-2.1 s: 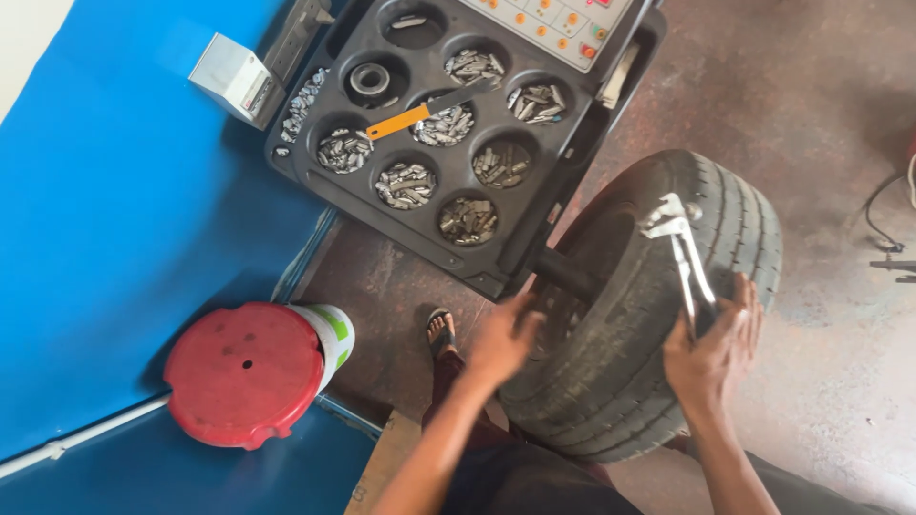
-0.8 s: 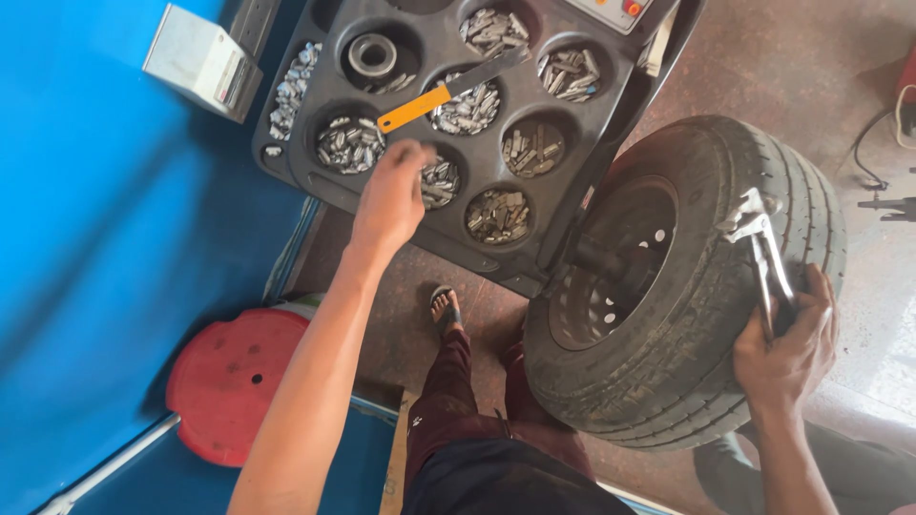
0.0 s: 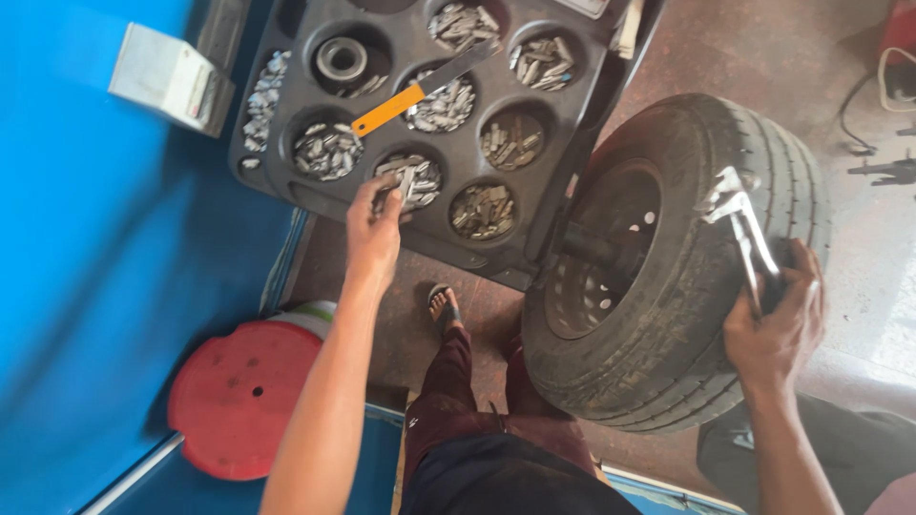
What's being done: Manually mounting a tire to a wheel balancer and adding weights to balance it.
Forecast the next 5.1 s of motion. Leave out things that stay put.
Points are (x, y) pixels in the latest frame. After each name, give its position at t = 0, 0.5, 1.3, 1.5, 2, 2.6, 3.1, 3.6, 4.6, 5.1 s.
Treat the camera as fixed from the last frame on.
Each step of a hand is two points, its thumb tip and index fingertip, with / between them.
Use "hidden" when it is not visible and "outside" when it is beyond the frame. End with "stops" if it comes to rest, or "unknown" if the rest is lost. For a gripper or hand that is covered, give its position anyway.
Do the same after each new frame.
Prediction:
metal wheel weight hammer pliers: (746, 237) (744, 230) (715, 221) (710, 222) (730, 242) (763, 287) (758, 278) (619, 193) (625, 219) (617, 216)
car tire on black steel rim: (676, 263) (675, 263) (663, 261) (655, 259) (634, 255) (615, 255) (603, 260) stops
silver clip-on wheel weight: (405, 185) (453, 213) (554, 268) (559, 285) (579, 266) (600, 248) (596, 247) (590, 241) stops
left hand: (399, 195)/(397, 182) (430, 207)/(470, 191) (522, 262)/(544, 237) (540, 284)/(542, 270) (578, 277)/(573, 271) (606, 265)/(603, 262) (602, 263)/(602, 260) (595, 256)/(594, 251) (608, 254)/(604, 252) (605, 253)/(602, 253)
right hand: (754, 288)/(786, 264) (755, 282)/(781, 272) (730, 269)/(754, 261) (719, 271)/(748, 262) (708, 284)/(731, 276) (713, 302)/(746, 283) (731, 308)/(759, 285) (684, 201)/(660, 179) (683, 212)/(628, 201) unknown

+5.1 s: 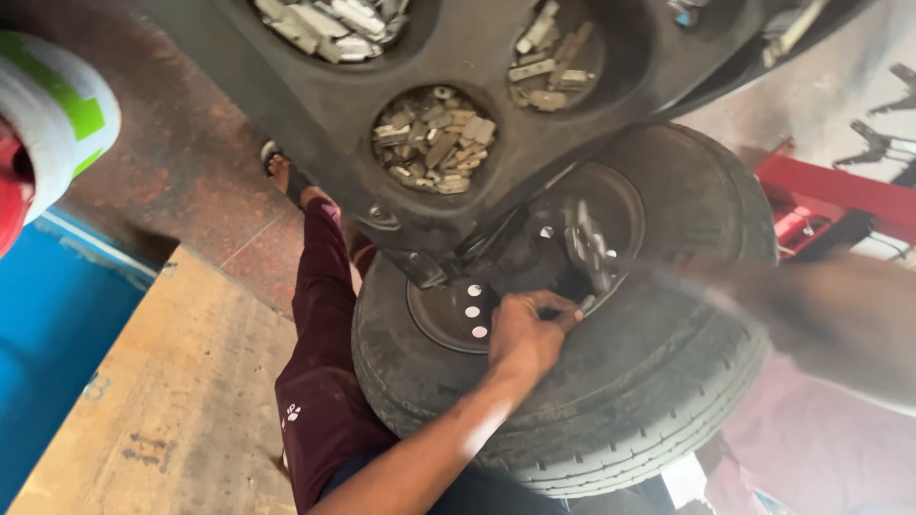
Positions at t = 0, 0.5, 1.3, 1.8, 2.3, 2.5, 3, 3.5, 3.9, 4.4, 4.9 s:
metal wheel weight hammer pliers: (633, 285) (623, 273) hidden hidden hidden (624, 211) (606, 285) (633, 235) (633, 251) (632, 249) (629, 236)
silver clip-on wheel weight: (590, 303) (588, 309) (587, 316) (586, 308) (595, 267) stops
silver clip-on wheel weight: hidden hidden hidden hidden hidden hidden hidden hidden hidden outside (320, 0)
left hand: (581, 315)/(574, 307) (576, 319)/(572, 309) (578, 319)/(576, 311) (577, 323)/(575, 314) (551, 332)/(550, 328) (551, 330)/(548, 336) (532, 338)/(535, 332) outside (230, 27)/outside outside (271, 11)/outside

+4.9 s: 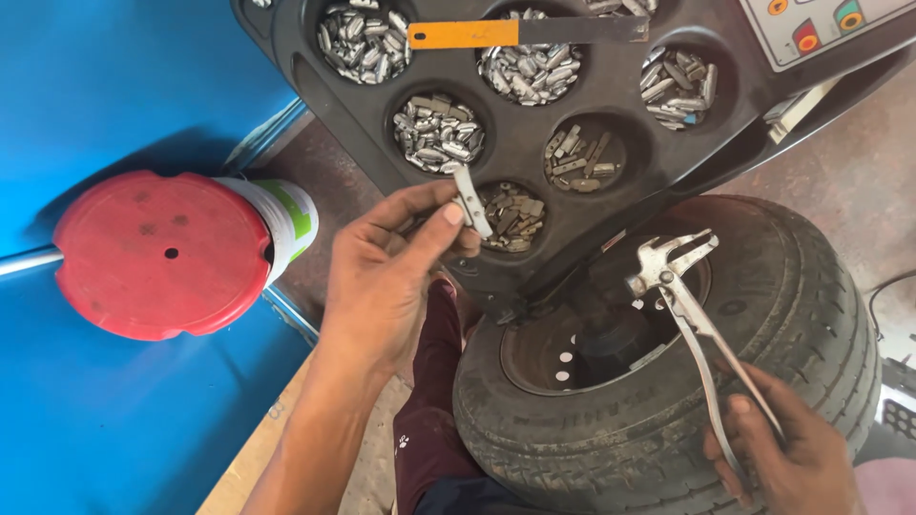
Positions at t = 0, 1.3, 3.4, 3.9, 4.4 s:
metal wheel weight hammer pliers: (694, 332) (734, 364) hidden hidden (735, 252)
silver clip-on wheel weight: (472, 202) (647, 353) (671, 344) (671, 342) hidden
left hand: (451, 212)/(459, 189) (640, 360)/(631, 354) (666, 356)/(661, 350) stops
right hand: (737, 402)/(731, 373) (775, 455)/(746, 407) unknown

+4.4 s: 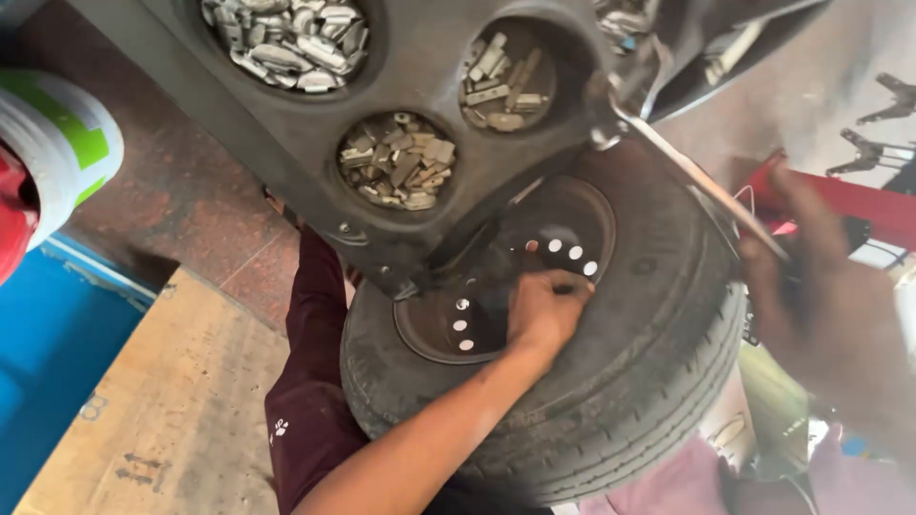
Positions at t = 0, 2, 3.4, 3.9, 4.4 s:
metal wheel weight hammer pliers: (680, 172) (683, 435) hidden hidden outside
silver clip-on wheel weight: hidden hidden (436, 323) (453, 380) outside
left hand: (589, 288)/(588, 283) outside (438, 322)/(427, 312) unknown
right hand: (754, 257)/(780, 175) (660, 460)/(640, 451) unknown

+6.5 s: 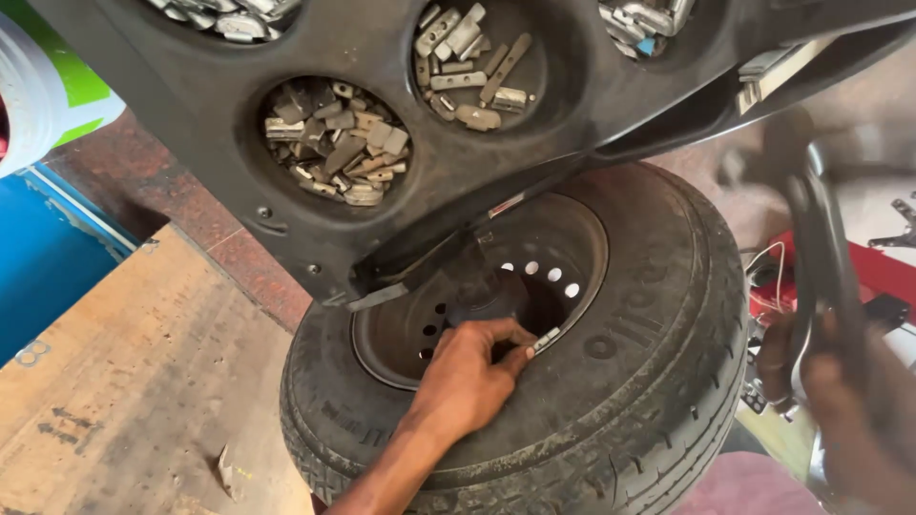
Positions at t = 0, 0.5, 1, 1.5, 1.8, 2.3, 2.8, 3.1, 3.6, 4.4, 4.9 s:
metal wheel weight hammer pliers: (816, 243) (614, 248) (605, 325) (606, 254) (604, 330) (574, 260) (579, 278) (605, 264) (811, 250) (788, 222) (752, 254)
car tire on black steel rim: (515, 351) (515, 351) (515, 351) (515, 351) (515, 351) (515, 351) (515, 351) (515, 351) (562, 332) (578, 322) (608, 307)
silver clip-on wheel weight: (545, 340) (550, 345) (552, 349) (549, 348) (540, 355) (542, 353) (566, 341) stops
left hand: (531, 356)/(534, 347) (539, 362)/(537, 358) (538, 357)/(534, 353) (535, 358)/(535, 352) (520, 366)/(522, 356) (517, 364)/(522, 355) (517, 363)/(523, 352) (521, 372)/(524, 362) (362, 184)/(363, 153) (461, 38)/(460, 8) (488, 77)/(484, 30)
right hand: (866, 360)/(839, 309) (711, 335)/(670, 271) (731, 360)/(670, 309) (706, 368)/(632, 333) (740, 384)/(650, 335) (733, 358)/(660, 288) (732, 398)/(637, 306) (722, 392)/(671, 298) (803, 320)/(864, 289) (783, 304)/(832, 276) (759, 328)/(815, 295)

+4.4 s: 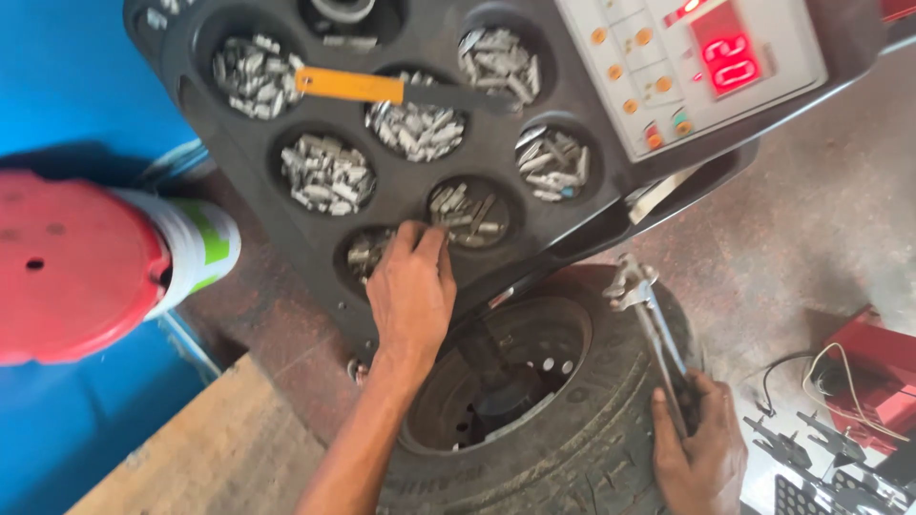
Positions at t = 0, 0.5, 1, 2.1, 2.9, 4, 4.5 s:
metal wheel weight hammer pliers: (658, 340) (646, 360) (636, 351) (647, 396) (649, 377) hidden hidden
car tire on black steel rim: (537, 408) (561, 396) (513, 415) (487, 411) (488, 401) stops
small silver clip-on wheel weight: hidden hidden hidden (506, 382) (512, 399) stops
left hand: (440, 247)/(440, 231) (458, 259)/(456, 232) (448, 251)/(453, 221) (500, 390)/(500, 384) (500, 408)/(506, 402) (500, 411)/(501, 407) (499, 414)/(501, 408)
right hand: (658, 398)/(690, 378) (654, 414)/(688, 390) (638, 406)/(668, 385) (622, 445)/(657, 436) (660, 464)/(668, 428) unknown

